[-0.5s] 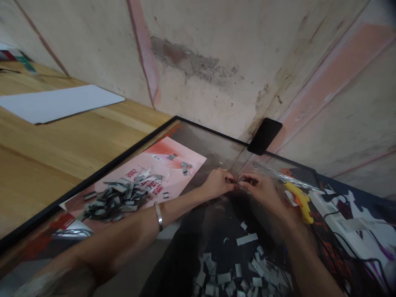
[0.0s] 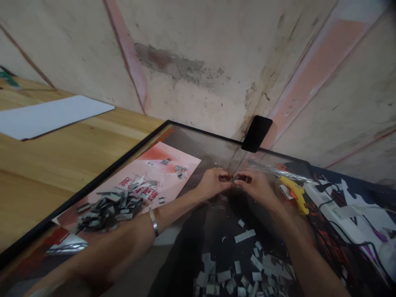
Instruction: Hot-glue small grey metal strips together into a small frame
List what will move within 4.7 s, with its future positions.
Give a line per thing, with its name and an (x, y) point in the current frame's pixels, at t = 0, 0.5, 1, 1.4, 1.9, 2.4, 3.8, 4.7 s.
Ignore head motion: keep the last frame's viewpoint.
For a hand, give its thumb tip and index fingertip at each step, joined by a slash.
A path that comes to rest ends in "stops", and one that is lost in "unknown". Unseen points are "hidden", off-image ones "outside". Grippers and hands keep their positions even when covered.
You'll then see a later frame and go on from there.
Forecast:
right hand: (237, 181)/(235, 179) (237, 182)/(234, 179) (239, 195)/(238, 185) (240, 192)/(238, 188) (240, 193)/(237, 187) (239, 191)/(236, 185) (234, 184)/(234, 181) (234, 185)/(234, 182)

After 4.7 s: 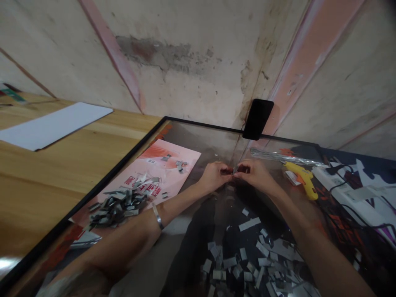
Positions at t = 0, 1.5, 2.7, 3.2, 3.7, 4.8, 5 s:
left hand: (234, 177)/(233, 174) (234, 175)/(233, 167) (230, 172)/(231, 165) (228, 171)/(230, 163) (232, 171)/(232, 166) (227, 170)/(231, 165) (224, 170)/(230, 166)
right hand: (236, 175)/(236, 172) (242, 176)/(241, 173) (243, 172)/(242, 171) (244, 173)/(242, 171) (242, 173)/(240, 170) (253, 167)/(250, 165) (254, 168)/(251, 168)

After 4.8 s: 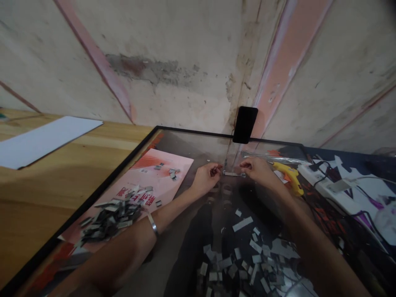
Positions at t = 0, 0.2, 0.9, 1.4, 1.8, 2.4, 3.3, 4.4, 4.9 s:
long grey metal strip: (243, 224) (243, 224) (241, 222) (239, 198) (237, 197) hidden hidden (240, 199) (236, 196)
short grey metal piece: (238, 213) (238, 213) (238, 213) (238, 213) (238, 213) (245, 198) (243, 191) hidden hidden
left hand: (218, 174)/(223, 168) (216, 174)/(222, 170) (216, 178)/(221, 180) (240, 208)/(242, 193) (236, 200)/(238, 194) (241, 209)/(242, 204) (242, 195)/(242, 196) (236, 192)/(236, 199) (233, 198)/(232, 193)
right hand: (244, 169)/(241, 167) (244, 169)/(241, 170) (250, 223)/(245, 219) (250, 203)/(248, 200) (245, 201)/(242, 194) (248, 195)/(245, 197) (245, 196)/(244, 191) (253, 189)/(250, 184) (254, 199)/(252, 197)

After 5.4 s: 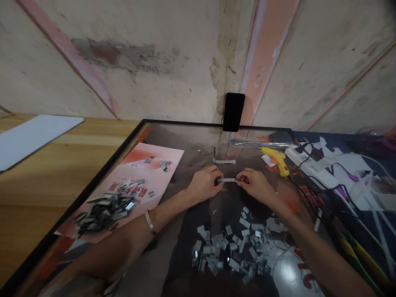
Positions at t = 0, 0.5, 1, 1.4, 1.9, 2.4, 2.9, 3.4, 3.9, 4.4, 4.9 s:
long grey metal strip: (228, 180) (224, 173) (217, 170) (220, 169) (223, 167) (222, 166) (223, 166) (224, 164) (225, 165) (223, 165) (224, 169)
left hand: (222, 182)/(223, 179) (219, 174)/(218, 171) (215, 171)/(209, 170) (215, 171)/(211, 168) (214, 168)/(213, 167) (216, 168)/(212, 168) (215, 167)/(213, 167) (215, 167)/(212, 166) (216, 167)/(213, 166) (218, 171)/(220, 165) (219, 173)/(220, 169)
right hand: (240, 183)/(238, 181) (235, 176)/(233, 174) (231, 172)/(229, 170) (233, 172)/(232, 170) (236, 169)/(233, 168) (233, 170)/(233, 167) (231, 168)/(232, 167) (238, 164)/(237, 162) (239, 167)/(236, 166) (234, 168)/(230, 165) (235, 172)/(232, 169)

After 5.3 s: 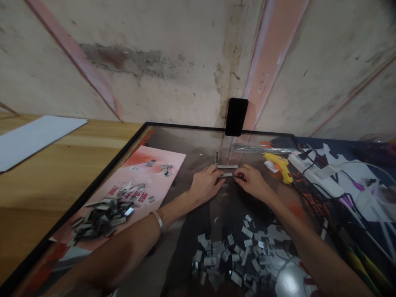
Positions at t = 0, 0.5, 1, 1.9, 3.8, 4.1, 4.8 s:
yellow hot glue gun: (280, 164) (277, 160) (279, 159) (264, 154) hidden (254, 158) (255, 159)
right hand: (237, 180)/(235, 177) (279, 163)/(289, 168) (284, 163)/(286, 169) (264, 162)/(274, 155) unknown

